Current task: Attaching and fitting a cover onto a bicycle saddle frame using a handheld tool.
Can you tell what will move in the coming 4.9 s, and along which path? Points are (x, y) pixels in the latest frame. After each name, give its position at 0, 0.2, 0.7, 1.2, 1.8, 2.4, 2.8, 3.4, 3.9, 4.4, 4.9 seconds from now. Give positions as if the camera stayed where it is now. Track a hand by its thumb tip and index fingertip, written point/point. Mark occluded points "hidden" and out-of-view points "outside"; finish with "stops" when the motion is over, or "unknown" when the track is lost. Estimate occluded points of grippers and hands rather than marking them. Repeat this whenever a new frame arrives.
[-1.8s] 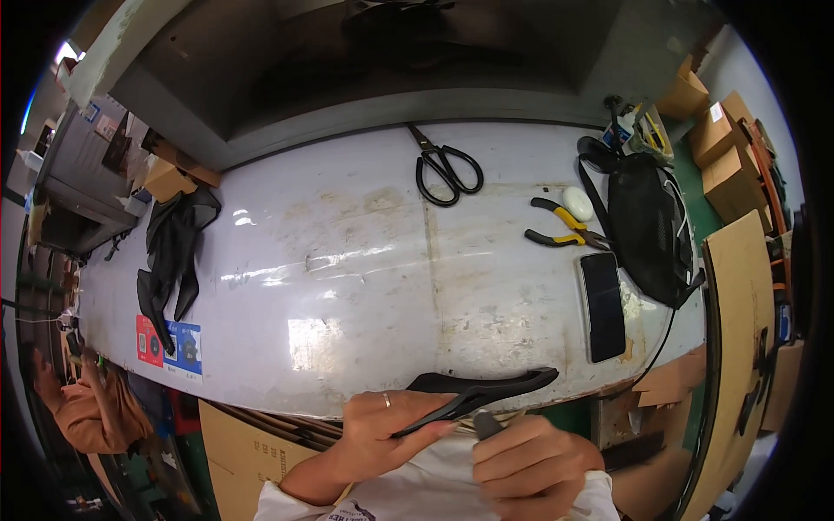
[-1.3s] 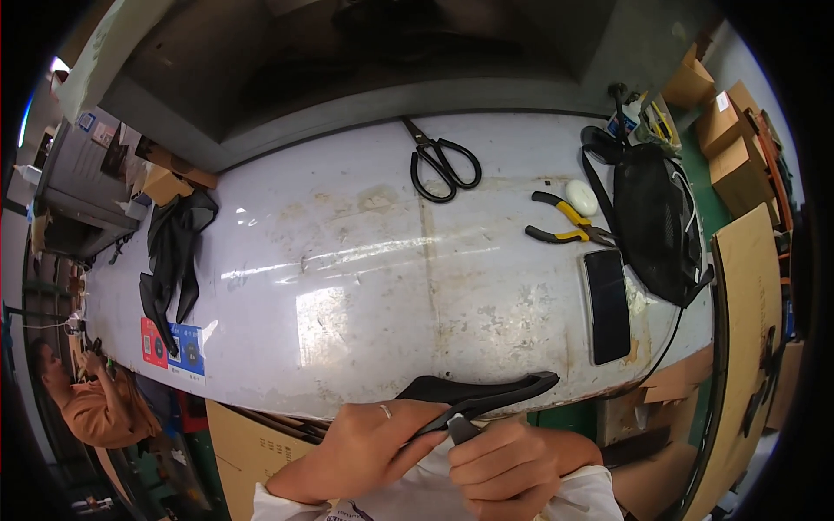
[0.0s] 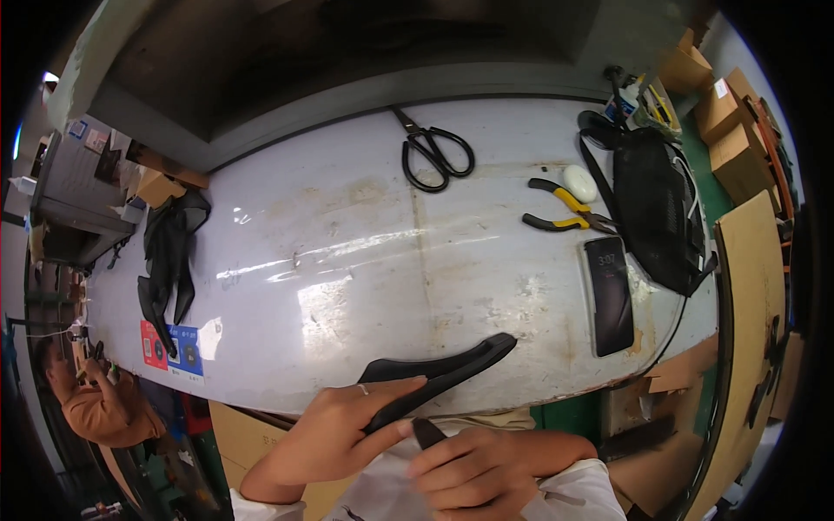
black plastic saddle frame: (437, 374) (435, 381) (431, 379) (436, 378) (436, 374) (433, 371) (435, 377) (432, 383) (442, 374) (395, 372) (394, 395)
scraper knife with tape-wrapped handle: (443, 456) (444, 457) (426, 453) (433, 450) (434, 440) (415, 432) (430, 432) (456, 436) (511, 448) (526, 451) (541, 454)
left hand: (412, 422)/(424, 387) (411, 423)/(426, 387) (411, 430)/(428, 386) (394, 435)/(419, 384) (395, 425)/(421, 376) (394, 426)/(415, 376) (396, 422)/(414, 378) (392, 417)/(409, 385) (422, 393)/(420, 360) (483, 388)/(449, 382) (452, 433)/(411, 415)
right hand: outside/(447, 516) outside/(450, 518) outside/(426, 509) outside/(439, 511) (430, 502)/(429, 496) (414, 503)/(412, 488) (427, 502)/(425, 489) (437, 490)/(439, 476) (480, 457)/(482, 454) (495, 455)/(498, 447) (461, 446)/(462, 408)

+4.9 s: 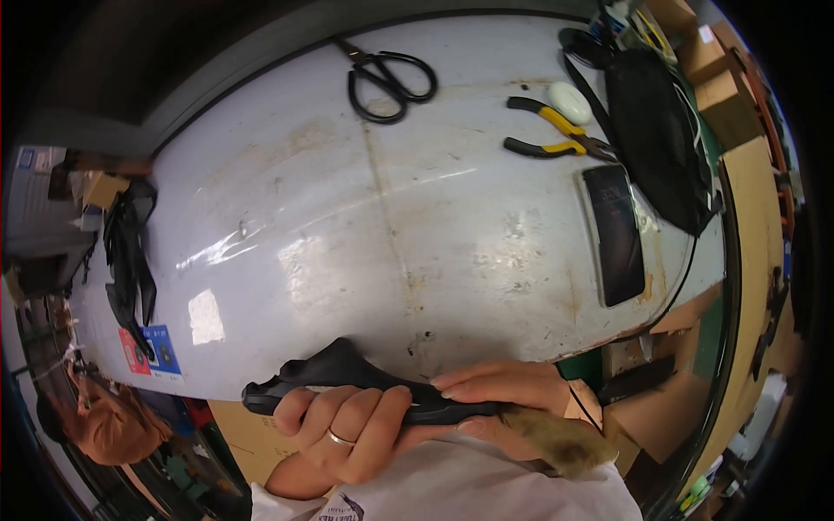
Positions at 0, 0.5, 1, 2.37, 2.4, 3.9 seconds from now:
black plastic saddle frame: (365, 378) (357, 386) (342, 391) (444, 399) (444, 399) (434, 402)
scraper knife with tape-wrapped handle: (547, 436) (484, 450) (474, 475) (456, 440) (455, 439) (517, 446)
left hand: (441, 412)/(390, 399) (379, 420)/(319, 412) (346, 421)/(293, 400) (454, 395)/(447, 363) (454, 396)/(447, 363) (433, 402)/(428, 371)
right hand: (452, 430)/(447, 389) (391, 424)/(469, 374) (400, 442)/(452, 424) outside/(439, 494) outside/(435, 491) (475, 491)/(468, 459)

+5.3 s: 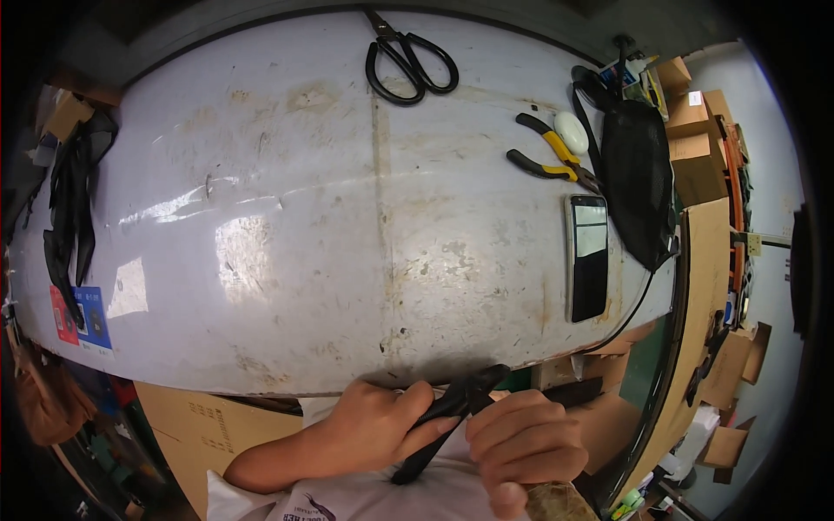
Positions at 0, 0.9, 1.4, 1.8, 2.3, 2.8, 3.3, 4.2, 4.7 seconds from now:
black plastic saddle frame: (446, 406) (450, 414) (457, 409) (466, 410) (444, 393) (451, 403) (458, 381) (422, 404) (453, 389)
scraper knife with tape-wrapped handle: (521, 462) (466, 458) (460, 467) (436, 476) (573, 405) (548, 446) (557, 429) (548, 478) (467, 491)
left hand: (449, 420)/(414, 408) (447, 440)/(430, 421) (441, 435)/(426, 425) (444, 440)/(431, 420) (430, 436)/(445, 411) (438, 453)/(424, 400) (445, 447)/(451, 403) (432, 451)/(442, 388) (426, 431)/(439, 382)
right hand: (516, 506)/(535, 467) outside/(482, 515) outside/(448, 513) outside/(430, 510) (501, 426)/(481, 373) (451, 463)/(497, 393) (469, 439)/(508, 395) outside/(550, 508) outside

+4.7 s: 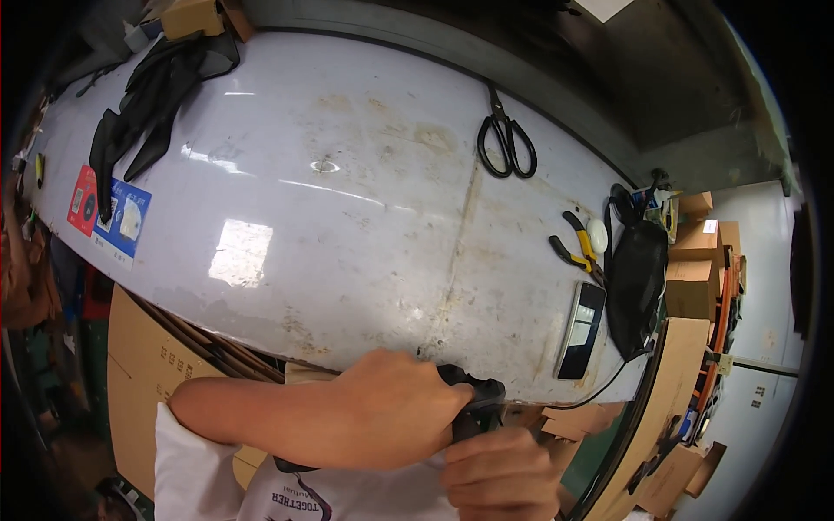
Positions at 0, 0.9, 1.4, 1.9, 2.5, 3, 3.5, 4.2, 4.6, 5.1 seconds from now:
black plastic saddle frame: (472, 395) (454, 385) (450, 391) (426, 406) (490, 378) (489, 389) (488, 390) (517, 366) (492, 376) (412, 393)
scraper knife with tape-wrapped handle: (495, 456) (499, 447) (490, 442) (478, 457) (452, 472) (521, 455) (516, 454) (476, 480) (497, 479) (471, 450)
left hand: (443, 423)/(459, 390) (443, 421)/(456, 387) (413, 432)/(441, 384) (348, 486)/(374, 436) (424, 450)/(457, 396) (419, 445)/(453, 396) (418, 460)/(463, 400) (468, 443)/(499, 371) (446, 454)/(468, 389) (437, 399)/(446, 381)
right hand: outside/(469, 520) outside/(504, 509) outside/(496, 498) outside/(472, 511) outside (516, 502)/(516, 477) (480, 512)/(503, 484) outside/(508, 517) outside/(526, 518) outside/(489, 502)

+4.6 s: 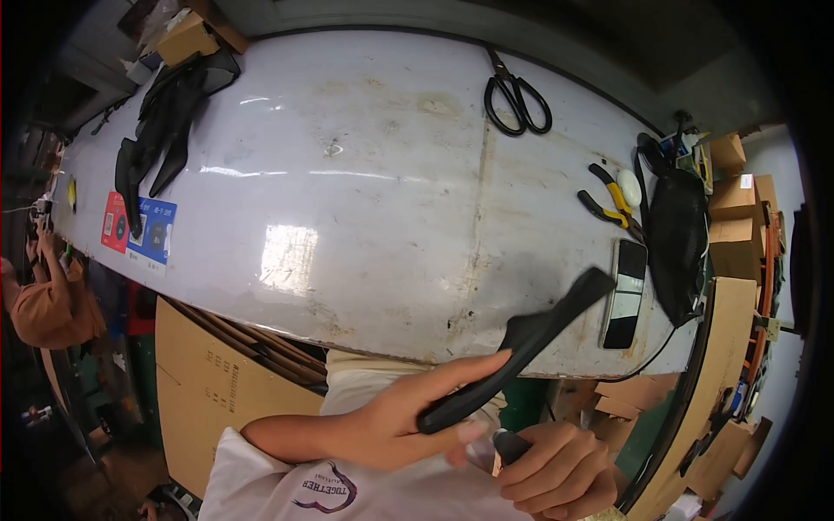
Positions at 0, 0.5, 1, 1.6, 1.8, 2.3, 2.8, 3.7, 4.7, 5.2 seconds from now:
black plastic saddle frame: (525, 345) (444, 369) (452, 382) (454, 386) (454, 390) (446, 395) (436, 390) (403, 395) (420, 367) (420, 389)
scraper knife with tape-wrapped handle: (532, 462) (503, 412) (480, 373) (478, 378) (472, 362) (491, 342) (501, 358) (491, 369) (548, 274) (547, 223)
left hand: (476, 434)/(501, 361) (470, 375)/(480, 355) (478, 391)/(484, 371) (483, 396)/(487, 378) (478, 395)/(483, 379) (472, 392)/(479, 385) (462, 386)/(482, 371) (411, 407)/(461, 379) (409, 362)/(444, 352) (184, 438)/(284, 435)
right hand: outside/(561, 508) outside/(518, 489) (475, 502)/(487, 473) (464, 502)/(483, 482) (451, 501)/(469, 481) (489, 493)/(497, 462) (481, 496)/(484, 471) (479, 499)/(471, 470) (526, 323)/(577, 279) (455, 385)/(449, 368)

